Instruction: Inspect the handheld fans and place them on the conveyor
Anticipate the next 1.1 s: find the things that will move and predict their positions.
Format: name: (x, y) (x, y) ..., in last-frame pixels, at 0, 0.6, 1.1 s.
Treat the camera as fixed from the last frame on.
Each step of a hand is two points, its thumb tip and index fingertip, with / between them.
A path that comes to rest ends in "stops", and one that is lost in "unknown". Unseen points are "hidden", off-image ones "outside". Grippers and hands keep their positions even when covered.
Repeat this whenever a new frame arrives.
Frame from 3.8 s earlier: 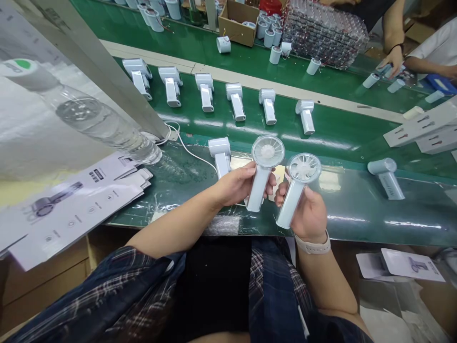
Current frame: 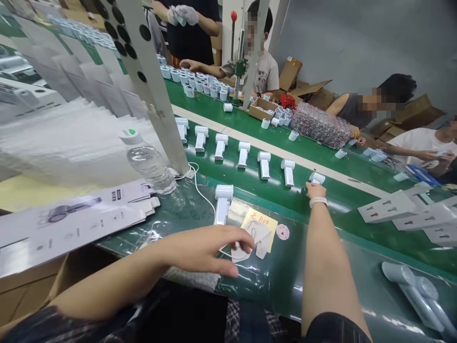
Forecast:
light blue handheld fan: (316, 180) (281, 180) (250, 187)
light blue handheld fan: (288, 171) (257, 183) (221, 193)
white wiping cloth: (256, 239) (256, 239) (245, 240)
left hand: (240, 272)/(250, 256) (247, 195)/(260, 194) (224, 175)/(244, 189)
right hand: (298, 176)/(302, 175) (266, 205)/(271, 198) (256, 226)/(255, 230)

